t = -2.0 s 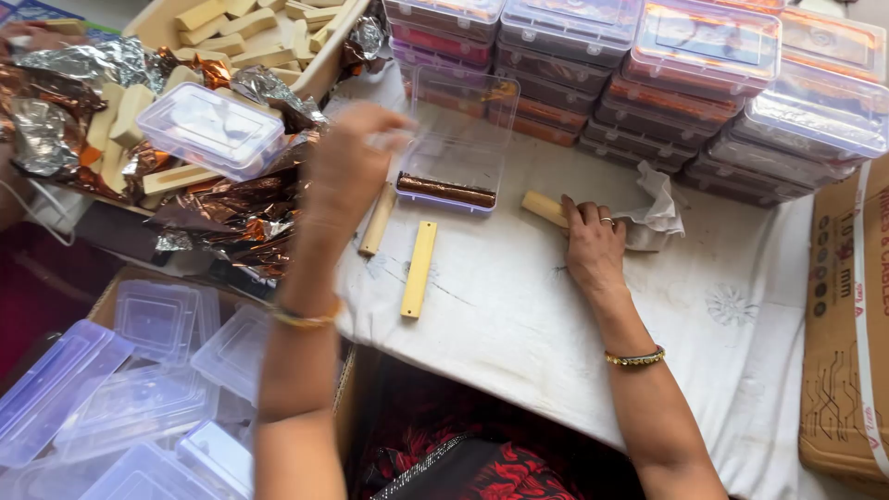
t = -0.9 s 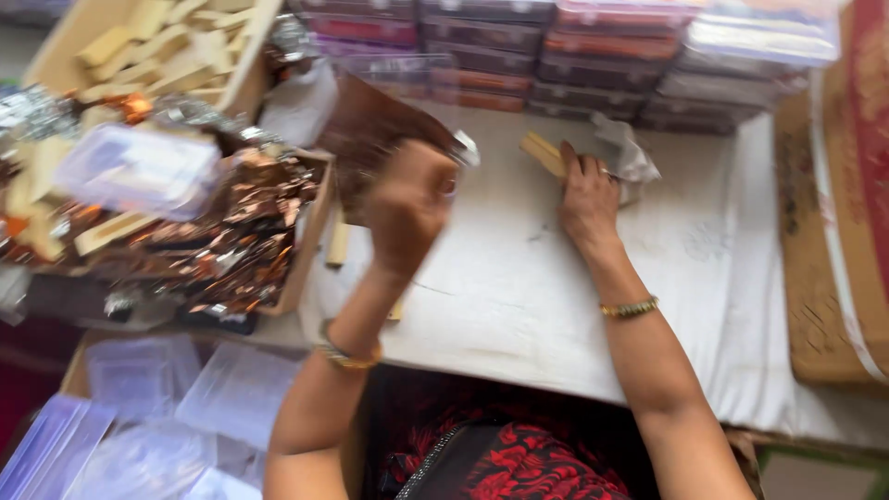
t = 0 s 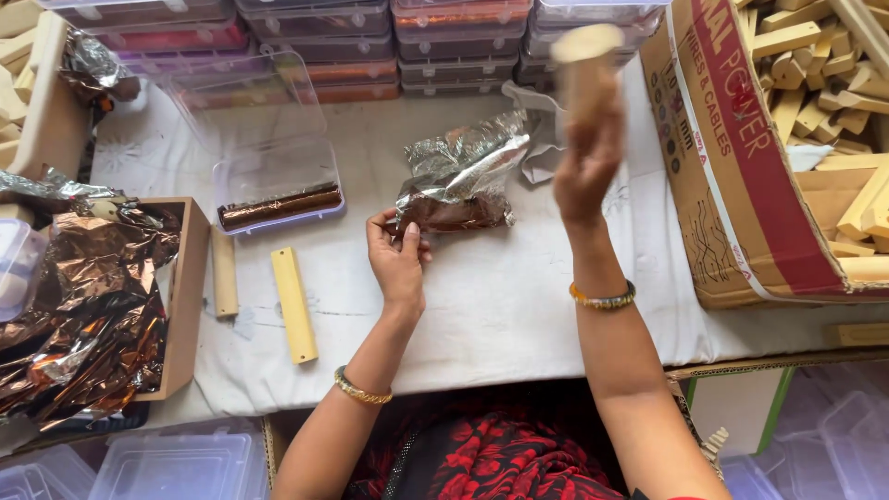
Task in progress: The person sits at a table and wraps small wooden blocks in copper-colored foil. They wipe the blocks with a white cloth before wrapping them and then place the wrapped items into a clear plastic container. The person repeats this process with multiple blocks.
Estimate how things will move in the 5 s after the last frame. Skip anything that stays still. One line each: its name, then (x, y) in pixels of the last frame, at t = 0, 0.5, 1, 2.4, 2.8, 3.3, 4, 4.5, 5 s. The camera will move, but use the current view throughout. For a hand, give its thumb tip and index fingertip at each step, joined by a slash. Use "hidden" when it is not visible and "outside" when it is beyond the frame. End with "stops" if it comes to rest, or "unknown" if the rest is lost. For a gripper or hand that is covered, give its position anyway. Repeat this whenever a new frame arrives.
wooden block: (586, 76) (438, 194) (447, 193) (476, 218) (476, 221) (473, 217) (475, 224) (469, 227) (465, 230)
copper foil sheet: (458, 178) (458, 182) (457, 182) (469, 194) stops
left hand: (414, 224)/(399, 211) (451, 242)/(447, 222) (463, 264)/(456, 240) (440, 235)/(435, 225) (436, 238)/(432, 228) (429, 238)/(431, 227) (432, 238)/(428, 228) (435, 234)/(425, 224) (426, 226)/(418, 218)
right hand: (575, 120)/(603, 81) (467, 204)/(449, 170) (475, 206)/(459, 178) (533, 245)/(510, 204) (532, 250)/(505, 204) (531, 236)/(509, 204) (519, 227)/(509, 207) (513, 238)/(510, 214) (509, 230)/(511, 224)

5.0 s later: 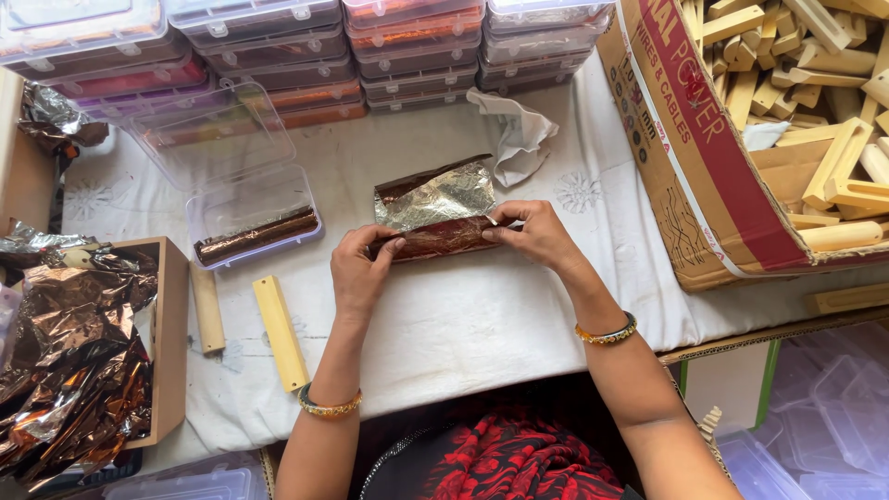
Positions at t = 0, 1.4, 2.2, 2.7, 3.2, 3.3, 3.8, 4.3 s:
copper foil sheet: (436, 208) (440, 207) (443, 211) (447, 208) (448, 210) (448, 211) (447, 221) (446, 225)
left hand: (401, 239)/(393, 232) (427, 258)/(432, 232) (413, 250)/(421, 228) (415, 234)/(413, 220) (415, 246)/(409, 219) (416, 247)/(410, 219) (412, 244)/(401, 224) (415, 247)/(401, 228)
right hand: (485, 235)/(486, 228) (475, 250)/(468, 231) (480, 250)/(482, 231) (482, 239)/(480, 215) (484, 245)/(485, 216) (486, 242)/(484, 214) (481, 244)/(491, 217) (481, 247)/(493, 221)

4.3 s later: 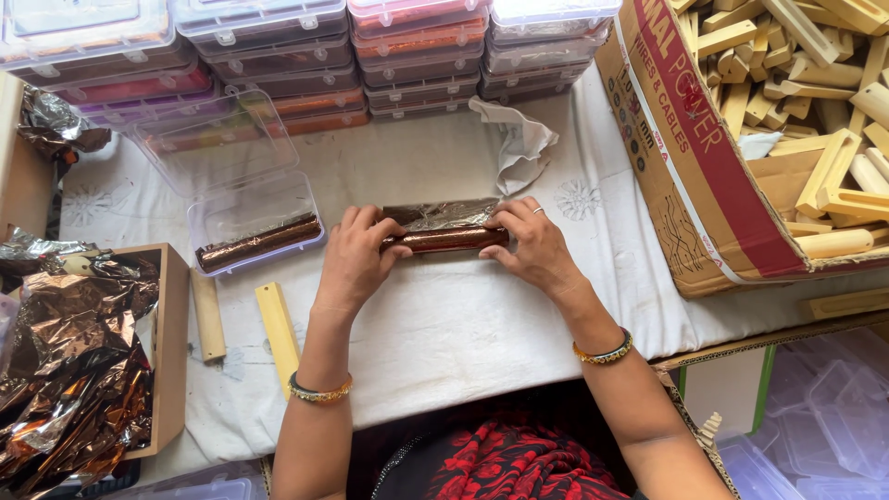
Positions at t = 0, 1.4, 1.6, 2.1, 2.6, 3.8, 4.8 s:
wooden block: (444, 240) (446, 237) (446, 239) (443, 236) (446, 233) (438, 235) (243, 212)
copper foil sheet: (443, 229) (447, 233) (447, 234) (443, 236) (446, 233) (438, 235) (243, 212)
left hand: (413, 251)/(398, 232) (406, 230)/(409, 225) (408, 231)/(409, 230) (406, 232)/(407, 228) (403, 246)/(408, 228) (404, 245)/(401, 224) (209, 226)/(207, 211)
right hand: (479, 251)/(490, 225) (481, 245)/(490, 225) (478, 246)/(490, 224) (479, 246)/(480, 223) (483, 232)/(483, 221) (474, 247)/(476, 221) (283, 205)/(278, 188)

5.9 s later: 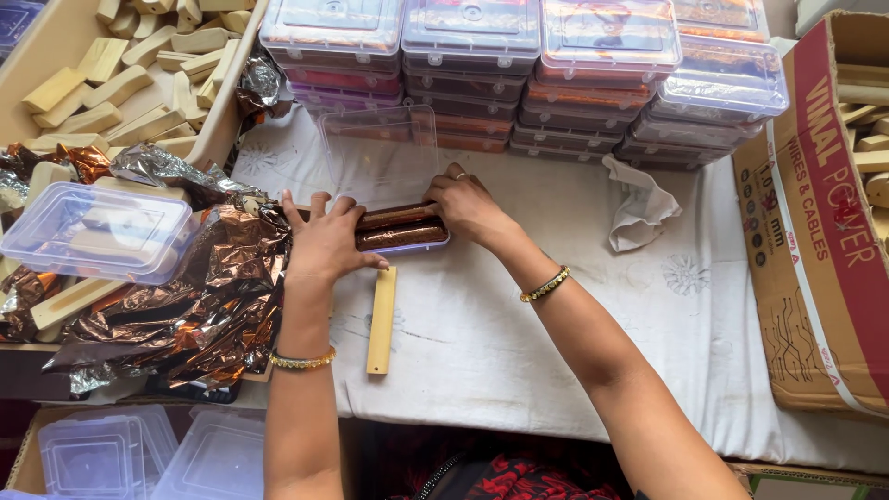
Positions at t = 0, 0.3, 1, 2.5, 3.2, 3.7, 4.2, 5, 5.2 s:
small white cloth: (639, 204) (639, 204) (639, 204) (639, 204) (639, 204) (639, 204) (639, 204) (630, 218) (622, 216)
left hand: (386, 270)/(360, 210) (386, 262)/(370, 203) (454, 317)/(444, 250) (542, 481)/(555, 473) outside/(507, 498) unknown
right hand: (429, 210)/(427, 202) (430, 211)/(427, 200) (477, 252)/(477, 208) (484, 254)/(480, 216) (488, 258)/(483, 218) (493, 258)/(490, 218) (491, 259)/(487, 220) (622, 240)/(613, 187) (644, 235)/(611, 193)

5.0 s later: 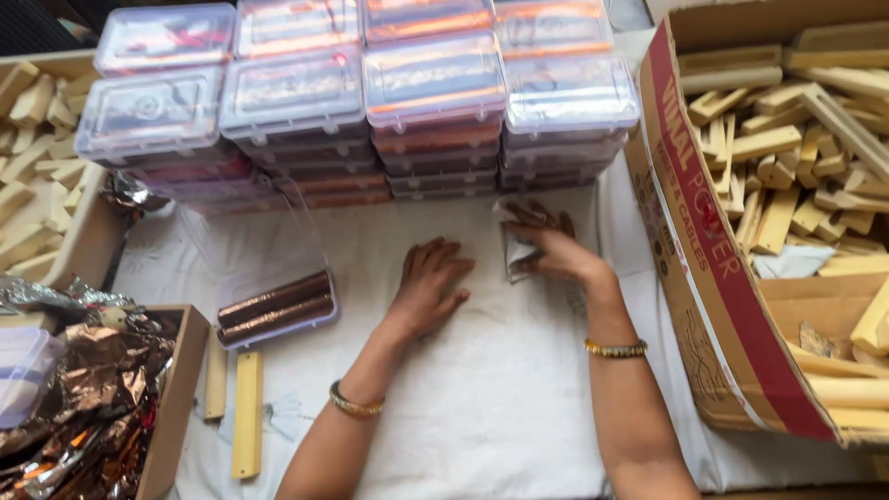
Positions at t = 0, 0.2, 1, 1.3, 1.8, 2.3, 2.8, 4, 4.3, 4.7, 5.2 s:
small white cloth: (522, 244) (517, 241) (592, 264) (594, 222) stops
left hand: (466, 290)/(469, 258) (464, 292)/(468, 263) (490, 347)/(504, 313) (440, 338)/(449, 302) (422, 342)/(432, 306) stops
right hand: (518, 269)/(498, 217) (541, 258)/(498, 222) (577, 307)/(550, 273) (541, 286)/(537, 247) (637, 284)/(624, 224) (805, 295)/(795, 230) (716, 244)/(738, 233) (714, 193)/(712, 192) (712, 209)/(729, 186) (710, 207)/(724, 169) (720, 183)/(731, 192)

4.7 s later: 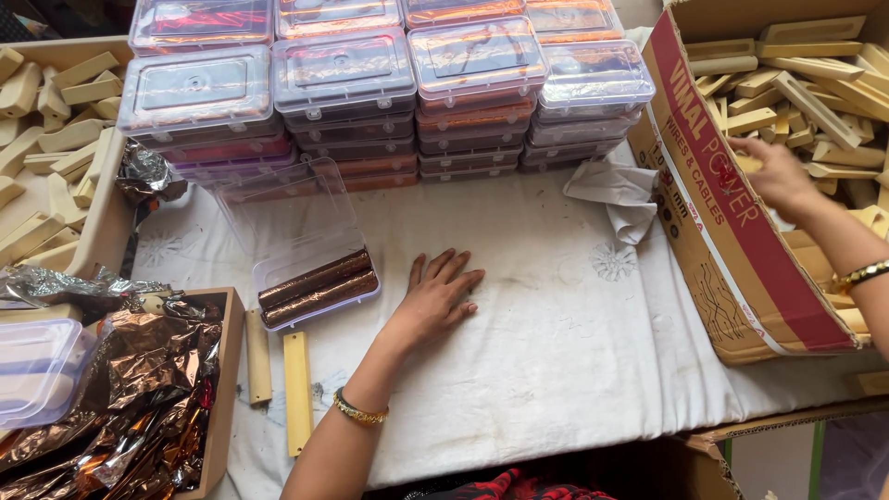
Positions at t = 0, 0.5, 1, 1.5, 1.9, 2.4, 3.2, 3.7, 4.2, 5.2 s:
grooved wooden block: hidden hidden hidden (766, 150) (816, 89) (448, 244) (441, 243) (472, 247) (461, 280) (468, 270)
grooved wooden block: hidden hidden hidden hidden (806, 114) (435, 256) (433, 264) (426, 267) (370, 356) (268, 353)
left hand: (476, 308)/(481, 272) (476, 306)/(481, 271) (471, 305)/(477, 270) (477, 304)/(481, 269) (476, 301)/(481, 267) (434, 254)/(431, 227) (434, 254)/(418, 228) (422, 253)/(410, 220) (370, 341)/(381, 326) (322, 382)/(290, 342)
right hand: (719, 172)/(725, 140) (724, 152)/(729, 162) (719, 155)/(710, 154) (781, 167)/(777, 138) (855, 134)/(871, 96) (477, 273)/(473, 240) (464, 267)/(455, 243) (488, 253)/(476, 228) (481, 274)/(476, 266) (477, 289)/(469, 254)

